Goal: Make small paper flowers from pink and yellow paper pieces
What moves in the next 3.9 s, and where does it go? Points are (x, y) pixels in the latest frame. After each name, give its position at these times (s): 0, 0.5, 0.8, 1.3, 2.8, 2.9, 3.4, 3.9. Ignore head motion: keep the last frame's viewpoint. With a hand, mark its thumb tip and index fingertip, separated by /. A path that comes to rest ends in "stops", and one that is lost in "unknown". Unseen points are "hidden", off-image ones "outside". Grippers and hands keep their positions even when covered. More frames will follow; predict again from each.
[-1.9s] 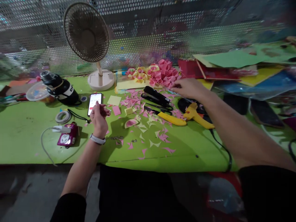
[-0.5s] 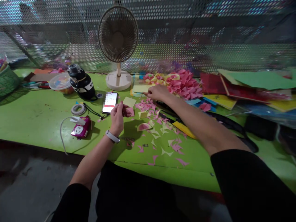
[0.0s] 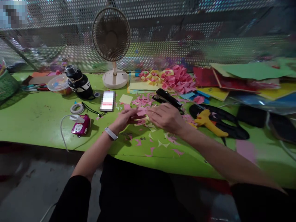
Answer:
small pink paper piece: (142, 112) (147, 119) (148, 121) (149, 121) (150, 121) stops
left hand: (138, 108)/(141, 113) (148, 122)/(149, 123) (150, 125)/(150, 123) (151, 126)/(150, 125) (152, 125)/(149, 127) stops
right hand: (149, 114)/(145, 113) (151, 122)/(150, 122) (152, 122)/(151, 122) (151, 123)/(151, 123) (163, 126)/(164, 123) (155, 124)/(159, 124) (151, 126)/(152, 132) (153, 125)/(155, 131)

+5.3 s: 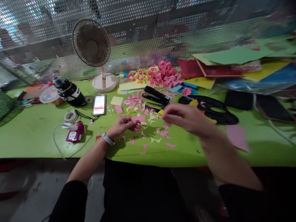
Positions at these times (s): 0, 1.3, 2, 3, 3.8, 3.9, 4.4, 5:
left hand: (138, 122)/(137, 124) (139, 128)/(137, 129) (136, 122)/(135, 125) (139, 125)/(140, 126) (137, 120)/(137, 122) (137, 120)/(137, 121) (138, 121)/(137, 123) (140, 127)/(141, 128)
right hand: (152, 118)/(154, 119) (145, 128)/(150, 133) (144, 126)/(139, 122) (140, 124)/(140, 124) unknown

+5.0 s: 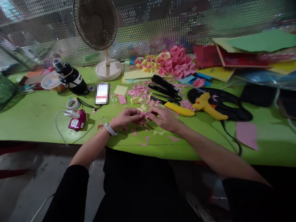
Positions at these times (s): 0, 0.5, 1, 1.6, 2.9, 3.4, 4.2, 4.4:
small pink paper piece: (145, 115) (146, 114) (145, 114) (144, 124) hidden hidden (123, 111) (123, 111)
black stapler: (165, 87) (165, 87) (165, 87) (165, 87) (160, 106) (176, 119) (167, 138) (162, 139)
left hand: (144, 117)/(144, 118) (144, 117)/(144, 118) (145, 116)/(144, 117) (143, 125)/(142, 126) (145, 117)/(143, 99) (153, 122)/(153, 116) (154, 112)/(153, 118) (167, 121)/(166, 121)
right hand: (146, 114)/(150, 118) (146, 114)/(149, 118) (145, 116)/(149, 120) (146, 122)/(151, 127) (162, 109)/(160, 102) (195, 113)/(195, 106) (168, 167)/(171, 172) (154, 164)/(149, 169)

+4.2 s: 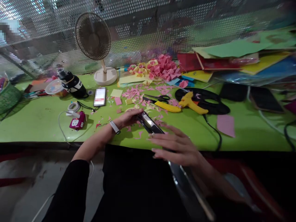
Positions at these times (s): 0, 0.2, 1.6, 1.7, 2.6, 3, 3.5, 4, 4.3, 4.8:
black stapler: (155, 129) (151, 131) (139, 120) (140, 119) (137, 120) stops
left hand: (144, 109)/(144, 114) (155, 116)/(156, 117) (131, 120)/(130, 112) (132, 113)/(132, 109) (122, 103)/(115, 113) (111, 90)/(111, 100) (115, 92)/(114, 95) (114, 97)/(113, 97) (117, 103)/(116, 103) (115, 97)/(113, 98)
right hand: (153, 150)/(155, 152) (142, 148)/(138, 152) (150, 121)/(147, 116) (150, 119)/(148, 112) (167, 112)/(164, 114) (149, 101)/(148, 103) (149, 84)/(149, 85) (146, 75)/(147, 75) (139, 86)/(140, 86) (175, 79)/(179, 76)

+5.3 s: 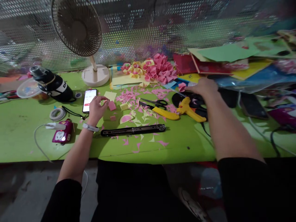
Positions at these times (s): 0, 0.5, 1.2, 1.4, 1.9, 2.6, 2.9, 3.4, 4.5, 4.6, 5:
red and white staple box: hidden (169, 86) (132, 113) (130, 112) (129, 112) (131, 116) (131, 115) (129, 113) (131, 115) (130, 114) (124, 112)
left hand: (108, 101)/(107, 100) (119, 103)/(115, 94) (131, 122)/(133, 107) (129, 120)/(130, 107) (128, 120)/(129, 108) (128, 121)/(132, 110) (128, 120)/(132, 109) (127, 121)/(128, 108) (128, 122)/(132, 109) (127, 121)/(130, 108) (126, 117)/(121, 94)
right hand: (183, 88)/(199, 83) (179, 80)/(167, 87) (138, 105)/(133, 111) (137, 108)/(133, 109) (136, 115)/(133, 112) (136, 118)/(133, 115) (135, 119)/(133, 115) (138, 114)/(132, 108) (137, 117)/(139, 110) (137, 117)/(140, 109) (129, 122)/(129, 117)

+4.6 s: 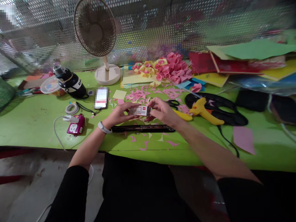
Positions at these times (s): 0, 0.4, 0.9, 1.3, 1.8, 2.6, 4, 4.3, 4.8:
red and white staple box: (140, 111) (134, 108) (134, 113) (135, 108) (136, 107) (150, 105) (138, 104) (137, 101) (136, 101)
left hand: (137, 118)/(140, 105) (136, 112)/(133, 91) (137, 115)/(137, 97) (130, 101)/(135, 97) unknown
right hand: (147, 114)/(150, 106) (138, 118)/(139, 113) (137, 121)/(135, 116) (139, 118)/(138, 116) (142, 114)/(139, 113) (153, 98)/(143, 104) (148, 105)/(150, 105) (146, 108)/(146, 105) (144, 114)/(144, 109)

